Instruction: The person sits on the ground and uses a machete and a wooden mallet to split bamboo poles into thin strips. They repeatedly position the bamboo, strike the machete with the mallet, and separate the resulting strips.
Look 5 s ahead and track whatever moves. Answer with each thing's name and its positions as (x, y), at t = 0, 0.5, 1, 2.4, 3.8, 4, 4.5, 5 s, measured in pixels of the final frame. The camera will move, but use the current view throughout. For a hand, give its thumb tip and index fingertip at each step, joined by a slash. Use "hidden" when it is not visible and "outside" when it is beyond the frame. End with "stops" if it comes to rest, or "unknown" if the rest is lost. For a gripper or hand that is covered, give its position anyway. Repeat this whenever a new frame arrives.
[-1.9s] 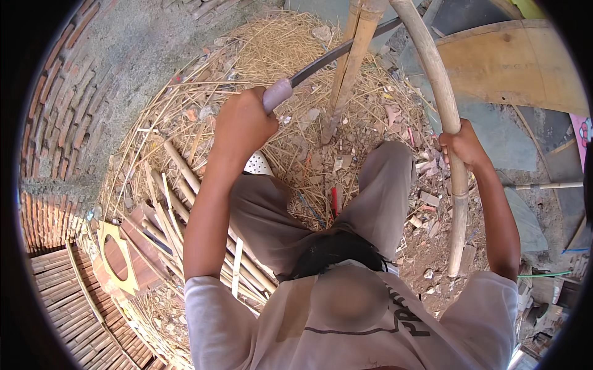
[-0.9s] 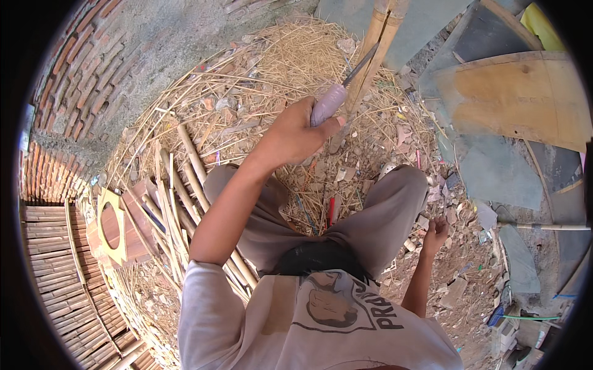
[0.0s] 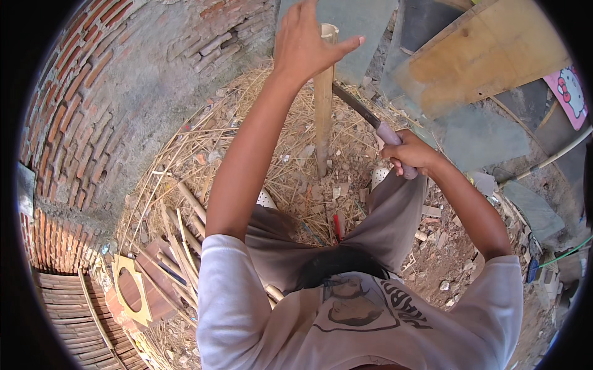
machete with pale purple handle: (361, 109) (348, 109) (314, 145) (323, 175) (327, 184) (320, 180) (315, 173) (311, 163)
split bamboo pole: (323, 102) (308, 103) (301, 101) (317, 102) (285, 91) (280, 83) (276, 78) (297, 79)
left hand: (348, 33)/outside (322, 40)/(296, 29) (303, 60)/(295, 37) (317, 56)/(311, 30) (238, 41)/(239, 31) (234, 36)/(239, 23) (231, 25)/(246, 19) (294, 36)/(301, 23)
right hand: (382, 153)/(389, 155) (371, 148)/(382, 148) (302, 206)/(309, 201) (312, 200)/(318, 200) (324, 204)/(329, 204) (316, 201)/(322, 200) (307, 195)/(311, 196) (353, 87)/(360, 70)

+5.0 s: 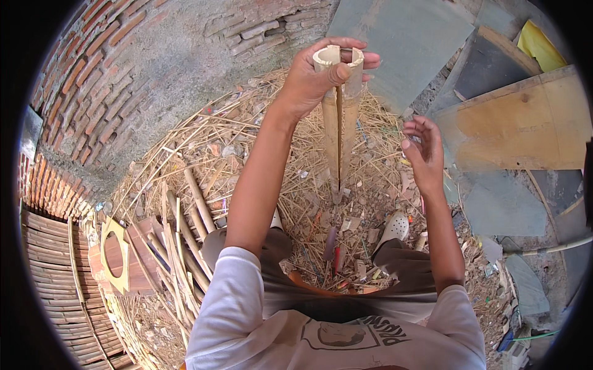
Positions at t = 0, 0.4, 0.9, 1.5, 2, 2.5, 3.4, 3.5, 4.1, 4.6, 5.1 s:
machete with pale purple handle: (336, 215) (336, 215) (336, 215) (336, 215) (336, 215) (346, 211) (355, 208) (351, 207) (335, 218) (328, 201) (319, 205)
split bamboo pole: (340, 125) (342, 160) (335, 150) (348, 162) (349, 164) (372, 145) (333, 126) (331, 124) (299, 126) (284, 137) (317, 141)
left hand: (353, 68)/(362, 44) (354, 71)/(359, 61) (322, 21)/(328, 39) (352, 18)/(349, 29) (352, 18)/(350, 29) (397, 19)/(408, 49) (318, 36)/(321, 44) (293, 32)/(304, 39) (246, 55)/(246, 34) (197, 74)/(221, 49) unknown
right hand: (401, 141)/(413, 119) (358, 98)/(364, 73) (343, 62)/(360, 53) (387, 82)/(414, 88) (406, 109)/(425, 120) (408, 63)/(418, 55) (356, 222)/(365, 210) (352, 222)/(357, 215) (327, 234)/(329, 236) (323, 236)/(325, 238) (298, 233)/(300, 237)

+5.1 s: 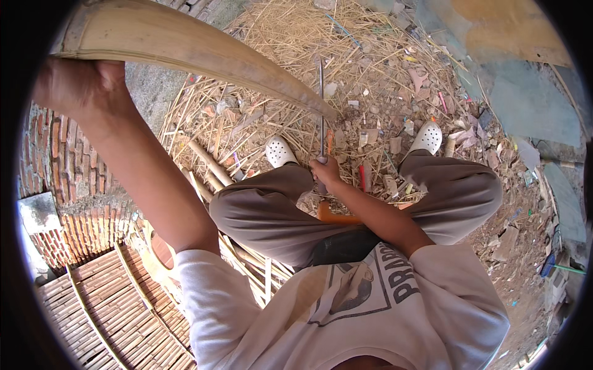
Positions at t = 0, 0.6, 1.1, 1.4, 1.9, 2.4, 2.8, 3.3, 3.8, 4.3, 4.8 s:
machete with pale purple handle: (322, 125) (357, 131) (355, 127) (352, 123) (347, 118) (355, 125) (355, 119) (377, 76) (370, 91) (366, 97) (364, 100)
wooden stick mallet: (449, 149) (449, 149) (449, 149) (449, 149) (449, 149) (449, 149) (477, 155) (483, 140) (454, 101) (494, 104) (457, 111)
split bamboo pole: (267, 58) (330, 32) (306, 32) (277, 46) (277, 58) (293, 50) (340, 31) outside (385, 9) (362, 24) (338, 22)
right hand: (313, 161)/(317, 165) (336, 154)/(337, 160) (332, 147)/(331, 153) (335, 144)/(327, 150) (447, 158)/(451, 143) (435, 203)/(435, 205) (441, 221)/(445, 218) (467, 172)/(474, 164) (450, 152)/(458, 145) (471, 141)/(473, 139) (453, 149)/(455, 147)

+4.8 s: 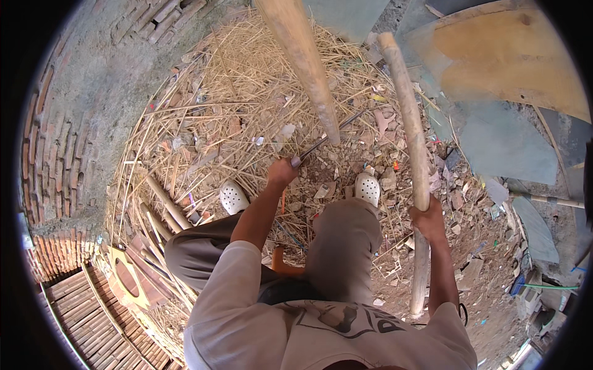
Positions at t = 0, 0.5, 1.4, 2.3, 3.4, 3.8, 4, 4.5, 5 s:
machete with pale purple handle: (322, 140) (323, 143) (321, 145) (324, 140) (328, 144) (327, 143) (318, 138) (308, 128) (309, 130)
wooden stick mallet: (420, 171) (397, 200) (486, 156) (384, 204) (440, 155) (410, 194) (429, 179) (394, 190) (444, 126)
split bamboo pole: (301, 55) (291, 52) (260, 61) (289, 47) (302, 57) (313, 49) (324, 50) (317, 46) (313, 57)
left hand: (296, 163)/(290, 162) (296, 161)/(290, 160) (297, 167)/(290, 167) (303, 154)/(293, 159) (308, 155)/(295, 157) (304, 157)/(293, 156) (295, 153)/(286, 152) (287, 136)/(276, 138) (286, 142)/(276, 143)
right hand: (411, 208)/(414, 204) (395, 215)/(401, 208) (437, 185)/(441, 181) (376, 219)/(384, 217) (402, 195)/(409, 190) (399, 213)/(405, 210) (411, 212)/(415, 209) (389, 221)/(391, 219) (405, 181)/(409, 179)

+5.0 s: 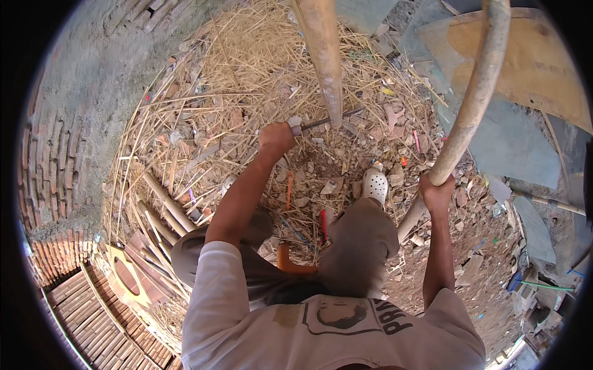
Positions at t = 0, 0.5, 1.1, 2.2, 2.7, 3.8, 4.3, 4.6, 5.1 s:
machete with pale purple handle: (317, 123) (319, 124) (323, 126) (319, 131) (322, 133) (329, 131) (322, 134) (326, 135) (326, 137)
wooden stick mallet: (463, 129) (463, 152) (442, 183) (361, 224) (373, 224) (565, 212) (375, 185) (377, 150) (380, 167)
split bamboo pole: (323, 46) (312, 47) (331, 39) (359, 37) (377, 42) (360, 39) (347, 40) (349, 42) (344, 45)
left hand: (293, 136)/(282, 136) (293, 138)/(282, 135) (303, 137)/(294, 135) (308, 141)/(307, 137) (309, 150)/(308, 142) (313, 149)/(308, 140) (311, 148)/(305, 143) (306, 153)/(301, 147) (310, 152)/(304, 149)
right hand: (417, 180)/(421, 178) (433, 174)/(436, 173) (430, 217)/(435, 211) (357, 250)/(360, 244) (373, 253)/(381, 247) (499, 273)/(508, 266) (387, 217)/(392, 207) (404, 214)/(408, 200) (401, 213)/(404, 198)

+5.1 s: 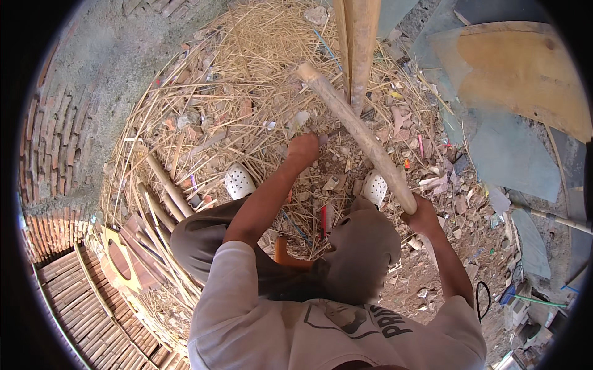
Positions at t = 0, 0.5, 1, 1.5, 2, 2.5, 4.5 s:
machete with pale purple handle: (334, 133) (329, 132) (310, 114) (317, 102) (326, 119) (342, 138) (324, 144)
wooden stick mallet: (385, 166) (384, 188) (424, 208) (403, 189) (376, 188) (439, 218) (497, 200)
split bamboo pole: (359, 46) (302, 46) (323, 30) (309, 35) (335, 62) (347, 62) (236, 104)
left hand: (316, 147)/(310, 144) (311, 144)/(307, 139) (287, 132)/(283, 122) (283, 124)/(280, 114) (296, 139)/(293, 129) (313, 155)/(311, 145) (309, 154)/(303, 145)
right hand: (402, 213)/(405, 199) (395, 224)/(399, 214) (406, 248)/(412, 244) (398, 213)/(406, 209) (401, 259)/(409, 245) (416, 252)/(422, 244) (466, 222)/(469, 214)

